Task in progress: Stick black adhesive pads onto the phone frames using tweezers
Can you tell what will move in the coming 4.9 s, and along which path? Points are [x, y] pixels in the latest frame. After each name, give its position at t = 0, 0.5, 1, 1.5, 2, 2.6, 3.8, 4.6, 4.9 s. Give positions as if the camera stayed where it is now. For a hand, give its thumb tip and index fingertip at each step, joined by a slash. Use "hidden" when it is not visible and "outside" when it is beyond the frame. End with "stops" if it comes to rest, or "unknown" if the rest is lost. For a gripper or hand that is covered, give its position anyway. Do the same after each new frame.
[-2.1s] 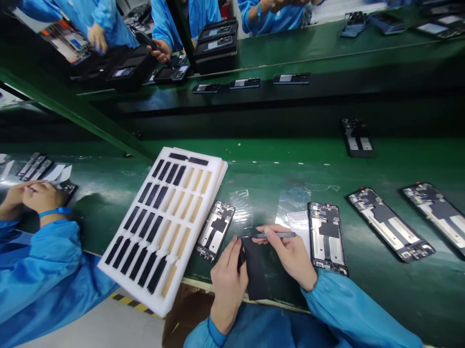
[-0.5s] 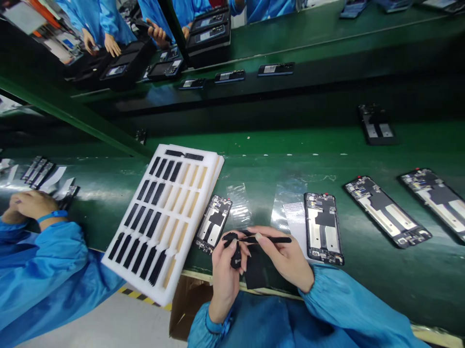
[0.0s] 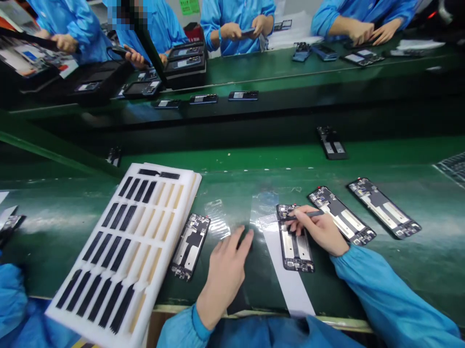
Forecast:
black tweezers: [304, 216] [303, 219] [303, 220] [298, 216] [300, 217] [319, 206] [322, 208] [305, 214] [305, 220]
small black plastic phone component: hidden hidden hidden hidden hidden hidden [255, 247] [245, 267] [252, 273]
left hand: [233, 253]/[252, 233] [251, 251]/[270, 230] [255, 249]/[273, 229] [255, 250]/[273, 229] [256, 250]/[273, 230] [256, 248]/[272, 231] [260, 245]/[266, 235] [249, 273]/[259, 258] [257, 281]/[266, 263]
right hand: [295, 210]/[291, 217] [296, 217]/[290, 223] [295, 220]/[288, 224] [290, 217]/[283, 223] [294, 216]/[281, 215] [312, 200]/[300, 198] [314, 199]/[307, 202] [302, 206]/[296, 211] [299, 213]/[293, 218]

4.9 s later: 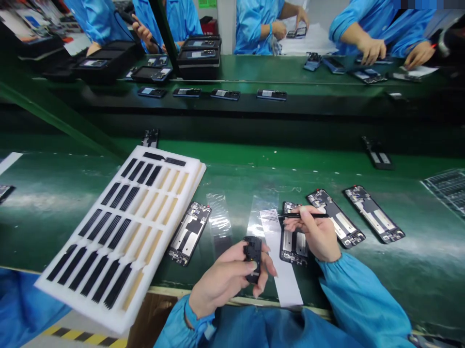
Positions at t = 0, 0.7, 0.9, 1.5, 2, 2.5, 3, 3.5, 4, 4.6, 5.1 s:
black tweezers: [304, 216] [314, 210] [301, 187] [289, 183] [288, 184] [298, 182] [285, 182] [286, 182] [288, 186] [291, 188] [314, 170]
small black plastic phone component: [253, 258] [251, 251] [257, 218] hidden hidden [253, 190] [253, 191] [254, 191] [262, 192] [264, 194] [283, 232]
left hand: [258, 264]/[267, 250] [261, 250]/[266, 247] [241, 222]/[257, 207] [248, 203]/[261, 190] [248, 204]/[262, 191] [256, 190]/[260, 191] [242, 205]/[259, 188] [256, 192]/[262, 189] [271, 192]/[269, 194] [271, 192]/[271, 195] [281, 236]/[289, 233]
right hand: [301, 208]/[293, 213] [309, 202]/[301, 208] [297, 179]/[291, 186] [284, 176]/[279, 184] [281, 180]/[276, 185] [293, 177]/[284, 182] [282, 176]/[277, 184] [285, 177]/[277, 182] [285, 181]/[277, 187] [285, 185]/[277, 189] [314, 159]/[306, 167]

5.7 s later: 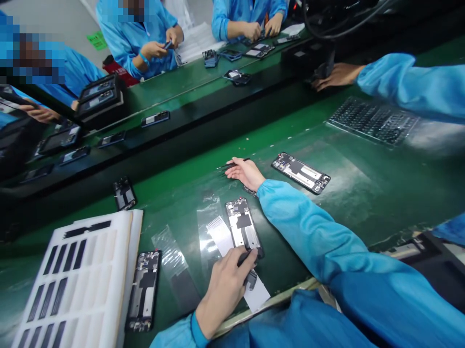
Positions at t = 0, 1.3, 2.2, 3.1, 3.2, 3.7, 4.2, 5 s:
black tweezers: [235, 163] [250, 170] hidden [185, 268] [186, 268] [169, 295] [169, 299] [188, 259]
small black plastic phone component: [245, 259] [234, 251] [171, 288] [156, 305] [155, 307] [145, 318] [140, 330] [139, 324]
black and silver phone frame: [244, 229] [244, 229] [209, 167] [96, 222] stops
left hand: [243, 266]/[256, 252] [235, 250]/[228, 221] [164, 292]/[171, 275] [169, 329]/[180, 284] [172, 326]/[181, 283] [131, 323]/[154, 297] [119, 321]/[153, 306] [134, 309]/[148, 294]
right hand: [233, 159]/[228, 164] [235, 169]/[230, 179] [215, 150]/[218, 154] [176, 268]/[182, 272] [179, 268]/[182, 273] [160, 290]/[160, 291] [162, 296]/[157, 292] [179, 246]/[179, 247]

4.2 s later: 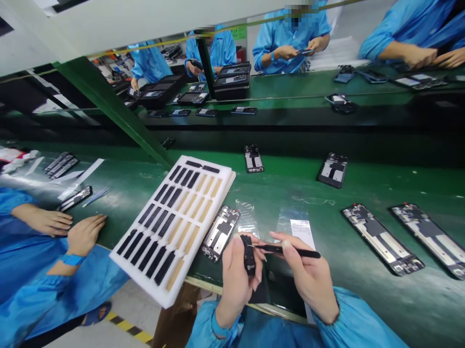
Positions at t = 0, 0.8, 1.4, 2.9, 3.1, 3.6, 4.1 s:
black tweezers: [287, 250] [298, 232] [349, 176] [313, 196] [315, 195] [321, 201] [321, 202]
small black plastic phone component: [248, 254] [245, 249] [231, 238] hidden [282, 196] [291, 198] [291, 201]
left hand: [237, 237]/[257, 245] [245, 236]/[253, 234] [237, 235]/[239, 230] [276, 210]/[293, 198] [283, 199]/[288, 195] [300, 198]/[297, 200] [299, 199]/[303, 202]
right hand: [283, 244]/[269, 238] [300, 217]/[284, 218] [345, 166]/[333, 174] [312, 190]/[304, 195] [316, 189]/[307, 193] [319, 196]/[307, 197] [317, 197]/[306, 199]

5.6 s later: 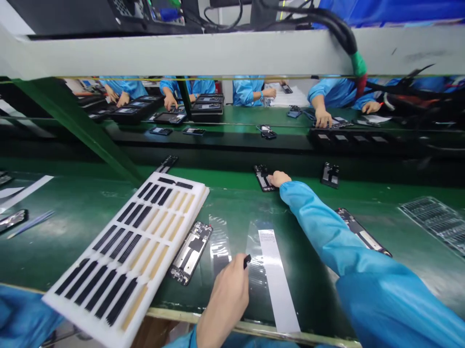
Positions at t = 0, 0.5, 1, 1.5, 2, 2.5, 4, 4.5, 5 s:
black tweezers: hidden [307, 217] [313, 232] [275, 204] [276, 205] [276, 203] [280, 206] [288, 200] [287, 201]
small black plastic phone component: [247, 261] [245, 258] [260, 230] [256, 224] [252, 217] [248, 210] [254, 212] [284, 276] [296, 292]
black and silver phone frame: [265, 178] [282, 226] [287, 263] stops
left hand: [243, 268]/[250, 263] [238, 265]/[245, 264] [242, 237]/[258, 222] [244, 226]/[258, 213] [244, 225]/[257, 211] [253, 211]/[255, 210] [259, 208]/[260, 212] [277, 282]/[296, 269] [291, 300]/[305, 291]
right hand: [267, 178]/[270, 175] [291, 220]/[294, 225] [330, 210]/[310, 224] [275, 198]/[272, 205] [276, 200]/[272, 210] [277, 198]/[271, 204] [282, 199]/[275, 204] [293, 191]/[282, 199] [291, 189]/[281, 199]

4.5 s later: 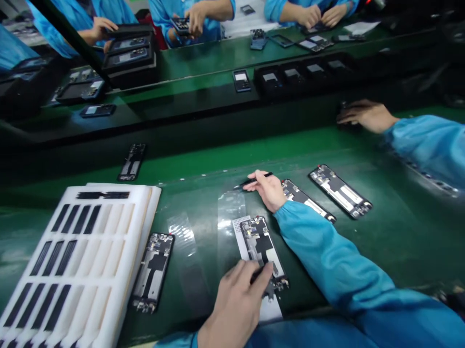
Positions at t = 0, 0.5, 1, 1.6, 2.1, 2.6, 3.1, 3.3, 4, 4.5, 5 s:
black tweezers: [255, 180] [254, 181] [253, 182] [253, 181] [269, 223] [264, 261] [264, 263] [263, 262] [199, 264] [207, 280] [219, 281]
small black plastic phone component: [259, 276] [276, 283] [270, 280] [248, 278] [223, 276] [225, 286] [227, 282] [225, 275] [192, 293] [167, 306] [181, 307]
left hand: [253, 284]/[272, 264] [271, 296]/[285, 279] [277, 299]/[286, 280] [259, 283]/[281, 265] [228, 271]/[238, 263] [229, 288]/[241, 280] [228, 279]/[243, 276] [220, 275]/[232, 259] [173, 321]/[189, 278] [168, 298]/[184, 281] [185, 300]/[197, 283]
right hand: [258, 170]/[249, 179] [255, 167]/[248, 179] [255, 170]/[246, 180] [254, 173]/[245, 181] [266, 212]/[254, 219] [262, 252]/[250, 261] [264, 257]/[248, 264] [265, 250]/[251, 255] [194, 262]/[191, 266] [205, 272]/[197, 274] [217, 272]/[205, 276]

